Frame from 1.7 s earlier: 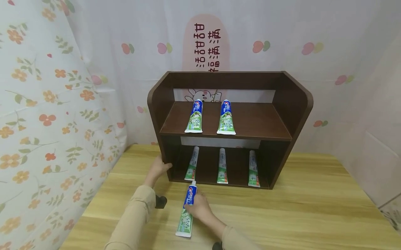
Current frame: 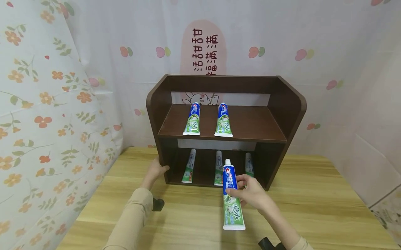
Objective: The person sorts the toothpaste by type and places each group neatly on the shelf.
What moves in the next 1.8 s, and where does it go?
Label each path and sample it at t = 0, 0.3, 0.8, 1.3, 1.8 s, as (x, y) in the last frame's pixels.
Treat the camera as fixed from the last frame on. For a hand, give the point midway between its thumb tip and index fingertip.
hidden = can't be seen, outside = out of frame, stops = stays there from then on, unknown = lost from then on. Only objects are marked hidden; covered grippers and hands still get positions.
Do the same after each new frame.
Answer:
blue and green toothpaste tube: (232, 197) (243, 180) (257, 143) (259, 123) (257, 123)
right hand: (233, 186) (245, 169) (260, 134) (263, 118) (265, 119)

